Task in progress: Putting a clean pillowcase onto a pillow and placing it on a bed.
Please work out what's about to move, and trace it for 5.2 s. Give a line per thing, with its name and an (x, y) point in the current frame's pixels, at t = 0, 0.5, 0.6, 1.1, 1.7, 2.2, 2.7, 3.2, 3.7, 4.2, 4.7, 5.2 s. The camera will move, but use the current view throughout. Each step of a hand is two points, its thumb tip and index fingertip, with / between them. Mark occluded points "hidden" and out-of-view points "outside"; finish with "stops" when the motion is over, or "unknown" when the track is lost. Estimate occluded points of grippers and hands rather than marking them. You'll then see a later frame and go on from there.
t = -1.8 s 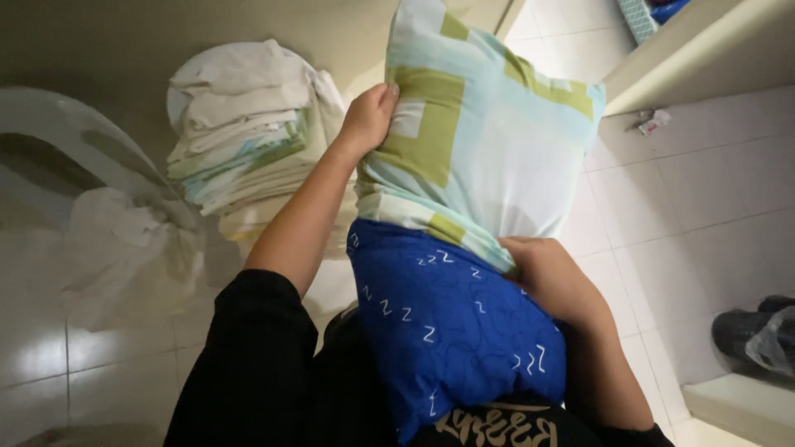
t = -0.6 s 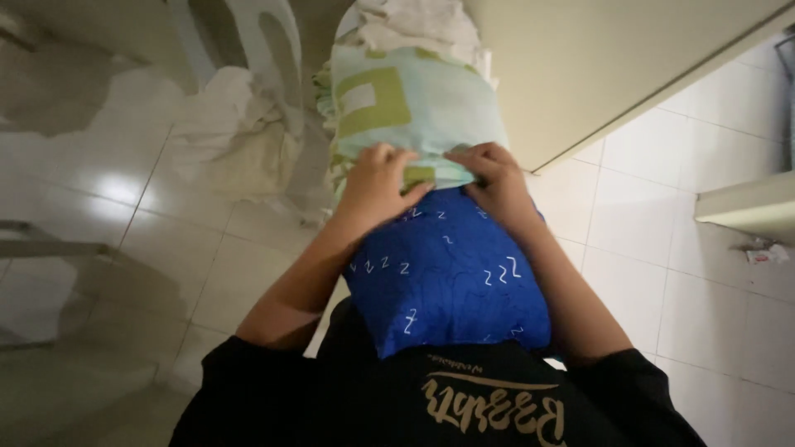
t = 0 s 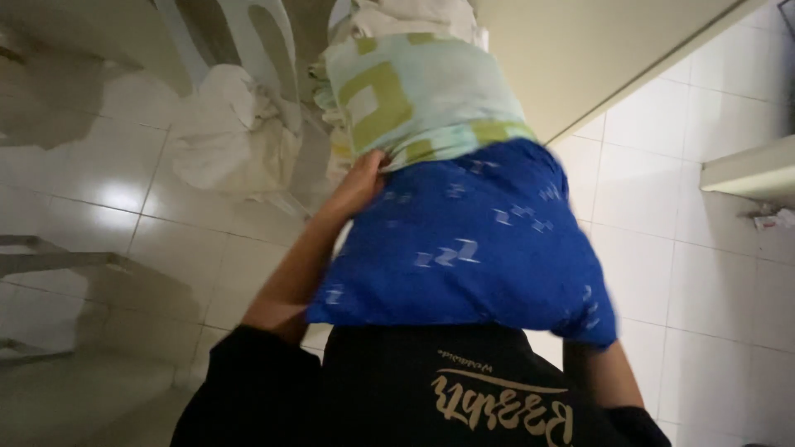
blue pillow with Z pattern: (462, 236) (483, 266) (477, 259) (484, 246) (465, 264) (472, 304) (505, 285) (524, 271) (579, 336) (626, 370) (671, 378) (676, 353)
light blue and green patterned pillowcase: (425, 99) (422, 110) (424, 109) (434, 105) (432, 106) (477, 102) (596, 174) (669, 261) (729, 365) (693, 311) (740, 229) (668, 224)
left hand: (380, 178)/(384, 162) (465, 144)/(473, 120) (461, 143)/(461, 132) (467, 142)/(468, 128) (529, 189)/(511, 168) (581, 255)/(556, 235) (584, 254)/(584, 211) (519, 210)/(532, 198) (593, 301)/(612, 283) (608, 264)/(613, 257) (744, 342)/(785, 333) (614, 244)/(632, 226)
right hand: (552, 205)/(552, 173) (531, 227)/(504, 193) (521, 223)/(500, 189) (520, 194)/(525, 162) (496, 213)/(487, 176) (557, 195)/(562, 177) (570, 277)/(574, 257) (612, 354)/(632, 326) (659, 446)/(678, 416) outside (647, 400)/(677, 380) (737, 393)/(773, 379)

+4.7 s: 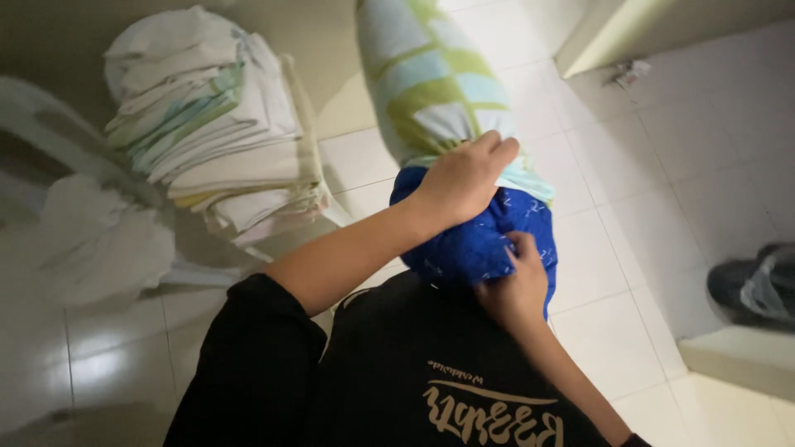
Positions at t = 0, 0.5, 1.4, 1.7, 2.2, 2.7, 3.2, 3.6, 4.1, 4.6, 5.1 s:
blue pillow with Z pattern: (472, 242) (474, 220) (424, 202) (369, 239) (310, 258) (298, 238) (299, 232) (289, 241) (299, 194) (299, 177) (303, 160)
light blue and green patterned pillowcase: (441, 93) (402, 118) (312, 79) (249, 112) (211, 119) (236, 120) (224, 108) (239, 121) (208, 100) (201, 94) (204, 89)
left hand: (493, 181)/(508, 156) (386, 157)/(388, 135) (431, 42)/(439, 22) (350, 121)/(349, 105) (311, 157)/(313, 129) (235, 206)/(225, 196) (284, 183)/(267, 156) (244, 217)/(234, 208) (225, 177)/(210, 156) (200, 164)/(180, 126) (214, 169)/(197, 152)
right hand: (479, 272)/(488, 242) (531, 226)/(544, 199) (474, 196)/(456, 183) (418, 227)/(409, 227) (326, 199)/(313, 139) (336, 195)/(328, 171) (310, 140)/(312, 123) (291, 267)/(266, 199) (315, 144)/(312, 88) (318, 100)/(309, 79) (328, 80)/(313, 61)

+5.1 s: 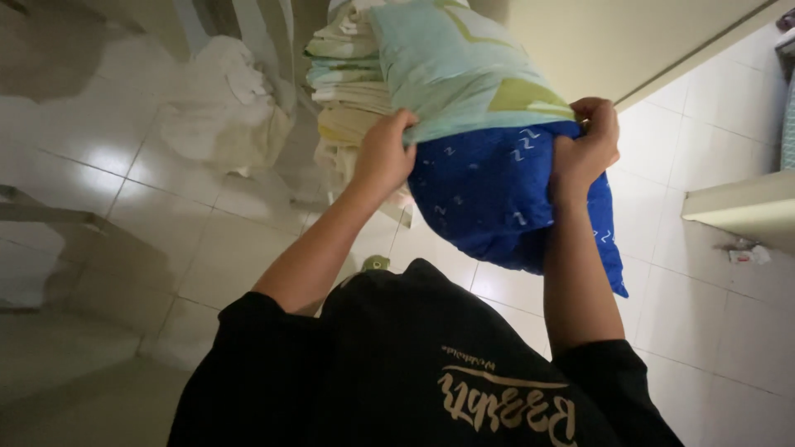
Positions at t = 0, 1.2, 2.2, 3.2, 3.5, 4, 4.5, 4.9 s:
blue pillow with Z pattern: (497, 186) (542, 157) (558, 128) (557, 111) (479, 139) (409, 171) (389, 173) (387, 149)
light blue and green patterned pillowcase: (462, 72) (489, 43) (532, 40) (451, 1) (480, 23) (437, 73) (424, 88) (416, 56)
left hand: (412, 142)/(413, 120) (530, 99)/(545, 63) (486, 89)/(514, 35) (471, 77)/(476, 28) (409, 115)/(397, 67) (415, 195)/(453, 153) (402, 186)/(426, 172) (457, 208)/(462, 175)
right hand: (573, 133)/(577, 111) (519, 177)/(535, 145) (555, 104)/(579, 86) (627, 113)/(665, 42) (525, 190)/(564, 149) (469, 178)/(479, 133) (479, 176)/(463, 172) (446, 145)/(462, 118)

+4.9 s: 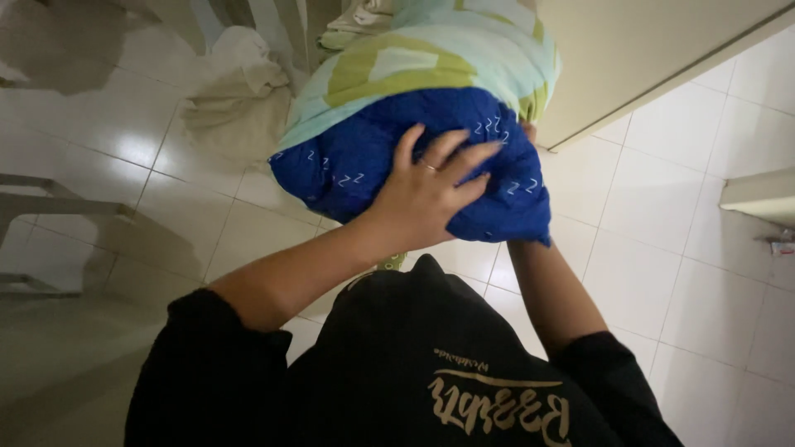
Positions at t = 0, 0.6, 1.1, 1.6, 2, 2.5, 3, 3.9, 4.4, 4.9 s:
blue pillow with Z pattern: (404, 155) (460, 129) (505, 132) (504, 131) (518, 133) (505, 149) (488, 186) (521, 168) (547, 171) (571, 214)
light blue and green patterned pillowcase: (435, 56) (486, 32) (508, 35) (500, 38) (503, 37) (496, 52) (502, 85) (506, 73) (521, 77) (569, 131)
left hand: (477, 220)/(483, 186) (536, 148)/(561, 141) (576, 137)/(618, 126) (574, 219)/(590, 180) (586, 191)/(581, 165) (567, 204)/(573, 182) (562, 244)/(552, 217) (596, 196)/(627, 162) (647, 199)/(667, 144) (550, 141)/(575, 99)
right hand: (466, 146)/(484, 117) (587, 153)/(593, 142) (638, 172)/(648, 164) (608, 188)/(623, 161) (646, 215)/(649, 201) (599, 201)/(621, 187) (592, 218)/(584, 214) (681, 203)/(691, 187) (679, 293)/(696, 261) (642, 245)/(674, 205)

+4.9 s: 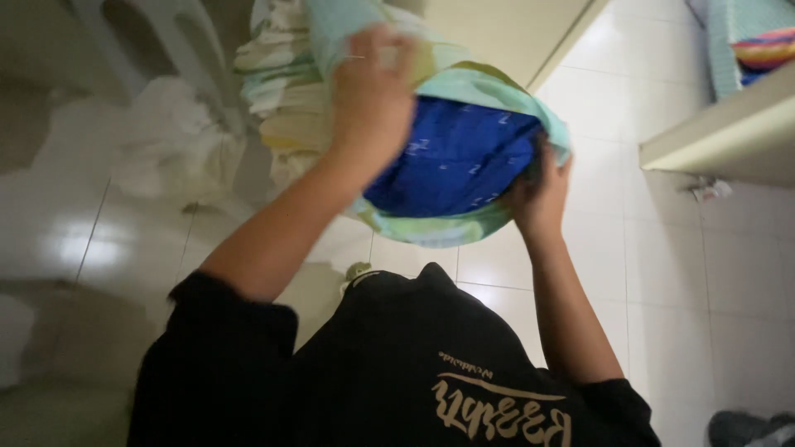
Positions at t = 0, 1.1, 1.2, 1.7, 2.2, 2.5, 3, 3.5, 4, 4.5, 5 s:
blue pillow with Z pattern: (453, 155) (506, 175) (456, 153) (323, 108) (337, 64) (355, 73) (337, 107) (307, 65) (303, 54) (317, 59) (303, 90)
light blue and green patterned pillowcase: (429, 81) (437, 233) (416, 217) (354, 164) (338, 119) (350, 124) (372, 143) (327, 120) (328, 106) (342, 115) (353, 131)
left hand: (409, 86)/(411, 42) (348, 63)/(356, 61) (298, 67)/(311, 67) (312, 160)/(308, 139) (314, 92)/(312, 85) (320, 87)/(315, 83) (347, 145)/(346, 162) (361, 141)/(375, 136) (370, 69)/(375, 50) (395, 76)/(387, 32) (388, 111)/(391, 129)
right hand: (529, 177)/(538, 132) (638, 274)/(624, 246) (565, 209)/(564, 195) (418, 101)/(414, 104) (371, 133)/(387, 90) (399, 154)/(445, 123) (426, 159)/(427, 165) (352, 82)/(338, 53) (390, 82)/(391, 64) (418, 73)/(424, 79) (402, 60)/(415, 68)

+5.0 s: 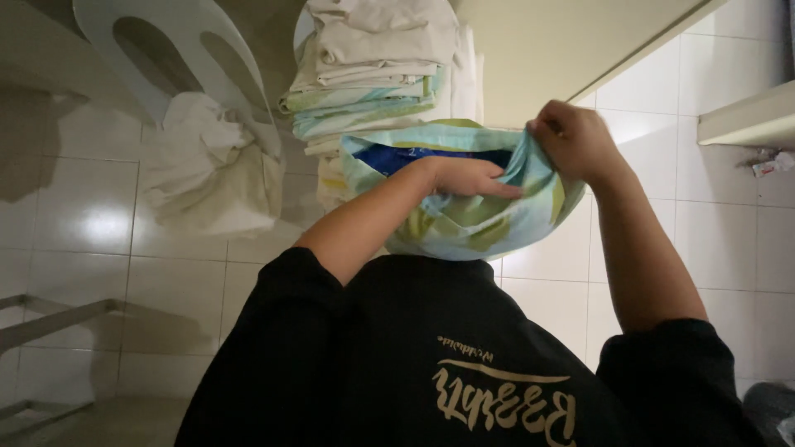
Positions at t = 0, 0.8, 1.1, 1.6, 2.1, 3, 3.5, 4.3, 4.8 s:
blue pillow with Z pattern: (404, 156) (435, 137) (404, 145) (433, 151) (533, 157) (503, 141) (481, 150) (488, 171) (559, 231)
light blue and green patterned pillowcase: (466, 205) (453, 191) (452, 195) (452, 206) (487, 227) (492, 211) (475, 214) (484, 220) (541, 268)
left hand: (520, 192)/(509, 198) (401, 177)/(391, 171) (419, 190)/(407, 174) (394, 195)/(384, 183) (443, 201)/(447, 200) (465, 186)/(460, 192) (432, 189)/(439, 170) (455, 171)/(439, 170) (493, 263)/(498, 252)
right hand: (531, 124)/(542, 127) (528, 128)/(539, 133) (428, 160)/(434, 146) (405, 205)/(419, 190) (476, 206)/(465, 192) (568, 120)/(570, 127) (510, 164)/(514, 154) (490, 200)/(484, 188) (624, 241)/(632, 249)

